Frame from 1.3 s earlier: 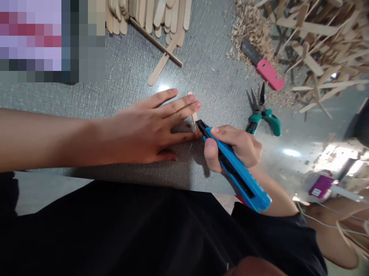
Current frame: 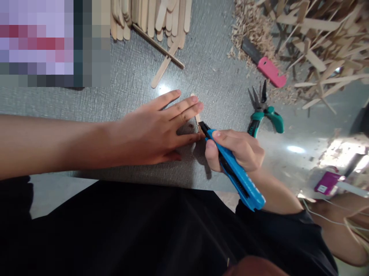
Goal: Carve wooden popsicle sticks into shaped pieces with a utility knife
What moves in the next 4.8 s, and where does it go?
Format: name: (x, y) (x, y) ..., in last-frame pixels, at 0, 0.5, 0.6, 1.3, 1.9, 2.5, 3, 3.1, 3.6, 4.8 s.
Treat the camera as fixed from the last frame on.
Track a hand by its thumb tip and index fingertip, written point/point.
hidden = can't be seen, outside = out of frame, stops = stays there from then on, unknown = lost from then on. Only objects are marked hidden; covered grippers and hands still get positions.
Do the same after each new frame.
blue utility knife: (232, 166) (236, 167) (237, 167) (222, 169) (224, 167) (232, 168) (232, 166) stops
left hand: (188, 154)/(203, 129) (190, 153)/(202, 128) (190, 153)/(202, 129) (185, 153)/(199, 131) (184, 154)/(203, 131) (190, 152)/(201, 131) (186, 152)/(204, 129) (186, 153)/(204, 128) (180, 154)/(201, 130) (183, 152)/(200, 133)
right hand: (206, 140)/(210, 140) (212, 141)/(216, 136) (211, 140)/(214, 136) (204, 145)/(205, 149) (205, 144)/(207, 150) (208, 142)/(211, 141) (208, 141)/(209, 142) (208, 140)/(210, 141) (208, 138)/(211, 134) (208, 140)/(208, 141)

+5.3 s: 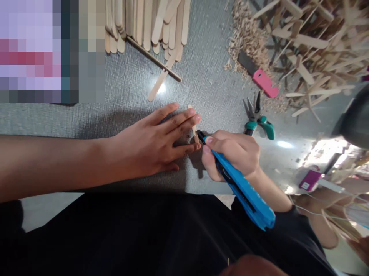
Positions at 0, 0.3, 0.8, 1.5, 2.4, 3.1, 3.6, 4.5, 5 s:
blue utility knife: (235, 180) (228, 174) (233, 176) (240, 178) hidden (243, 181) (237, 179) stops
left hand: (177, 159)/(196, 144) (176, 161)/(197, 141) (174, 163)/(199, 141) (171, 165)/(208, 141) (174, 164)/(204, 140) (174, 163)/(203, 140) (175, 163)/(202, 140) (175, 162)/(199, 139) (172, 163)/(205, 141)
right hand: (203, 147)/(211, 159) (206, 151)/(206, 154) unknown

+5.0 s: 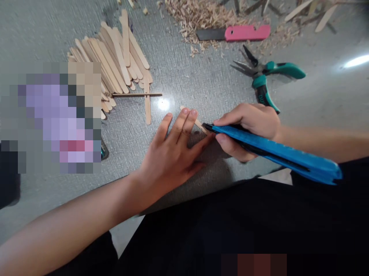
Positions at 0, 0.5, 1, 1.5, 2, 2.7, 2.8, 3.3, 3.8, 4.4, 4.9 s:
blue utility knife: (271, 151) (285, 149) (277, 149) (275, 150) (269, 160) (287, 158) (285, 156) (278, 144) (278, 143) (276, 144) (274, 143)
left hand: (200, 163)/(216, 128) (202, 161)/(214, 129) (201, 161)/(214, 128) (200, 163)/(213, 130) (201, 161)/(209, 130) (201, 162)/(212, 131) (201, 161)/(212, 131) (206, 160)/(197, 137) (200, 152)/(197, 131) (199, 150)/(197, 130) (189, 141)/(198, 128)
right hand: (218, 136)/(217, 129) (228, 127)/(253, 130) (219, 133)/(227, 131) (220, 138)/(230, 135) (213, 135)/(230, 136) (232, 139)/(245, 145) (224, 137)/(237, 140) (224, 128)/(233, 127) (221, 128)/(230, 127) (220, 128)/(233, 134) (218, 127)/(235, 131)

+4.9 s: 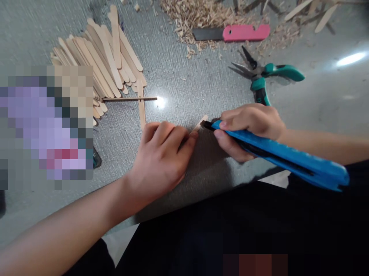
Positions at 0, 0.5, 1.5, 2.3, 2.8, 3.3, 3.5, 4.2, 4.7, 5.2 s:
blue utility knife: (274, 153) (271, 161) (257, 162) (203, 113) (199, 108) stops
wooden popsicle stick: (197, 128) (197, 128) (196, 127) (197, 155) (183, 125) (187, 108) (185, 107) (191, 111) (193, 116) (199, 126)
green-handled pliers: (262, 75) (262, 75) (262, 75) (262, 75) (253, 74) (251, 75) (231, 97) (232, 108) (233, 113) (237, 116)
left hand: (186, 147)/(196, 133) (186, 144)/(196, 138) (189, 142)/(192, 134) (192, 152)/(189, 149) (184, 134)/(178, 136) (202, 107)/(187, 117) (206, 118)/(182, 117) (205, 119)/(191, 123) (205, 123)/(196, 128) (220, 136)/(201, 137)
right hand: (216, 133)/(234, 138) (214, 145)/(229, 147) (212, 144)/(219, 141) (213, 95)/(187, 89) (239, 97)/(261, 80) (250, 87)/(241, 84) (230, 109)/(218, 96) (230, 120)/(220, 106) (232, 126)/(221, 110) (240, 133)/(222, 118)

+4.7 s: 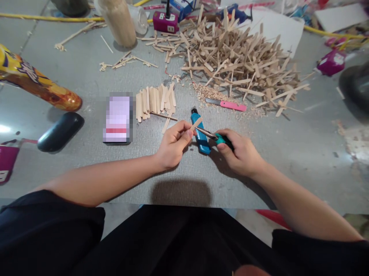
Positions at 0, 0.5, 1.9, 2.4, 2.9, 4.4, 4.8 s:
wooden popsicle stick: (193, 127) (194, 131) (198, 137) (196, 130) (194, 124) (199, 133) (200, 134)
green-handled pliers: (219, 139) (220, 140) (222, 141) (221, 145) (229, 131) (223, 140) (225, 141)
left hand: (197, 129)/(194, 137) (201, 134)/(195, 142) (204, 142)/(200, 146) (205, 135)/(193, 139) (203, 129)/(196, 134) (208, 141)/(200, 143) (211, 142)/(201, 145)
right hand: (216, 145)/(213, 138) (218, 148)/(213, 142) (218, 149)/(215, 140) (219, 148)/(215, 153) (226, 135)/(224, 131) (220, 149)/(216, 140) (220, 150)/(218, 141)

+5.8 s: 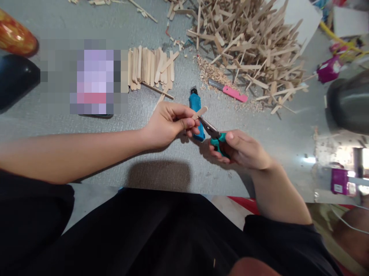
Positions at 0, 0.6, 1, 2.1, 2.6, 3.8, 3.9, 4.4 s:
wooden popsicle stick: (197, 116) (197, 109) (193, 104) (196, 112) (197, 113) (196, 117) stops
green-handled pliers: (217, 139) (225, 124) (222, 124) (223, 126) (222, 128) (219, 130) stops
left hand: (205, 122)/(196, 126) (209, 117)/(198, 122) (204, 110)/(197, 115) (203, 114)/(198, 121) (207, 118)/(198, 125) (201, 125)/(193, 135) (201, 124)/(193, 135) (198, 126)/(192, 135)
right hand: (223, 134)/(213, 152) (221, 129)/(220, 123) (218, 132)/(217, 124) (218, 133)/(217, 125) (218, 135)/(215, 127) (216, 137)/(213, 130) stops

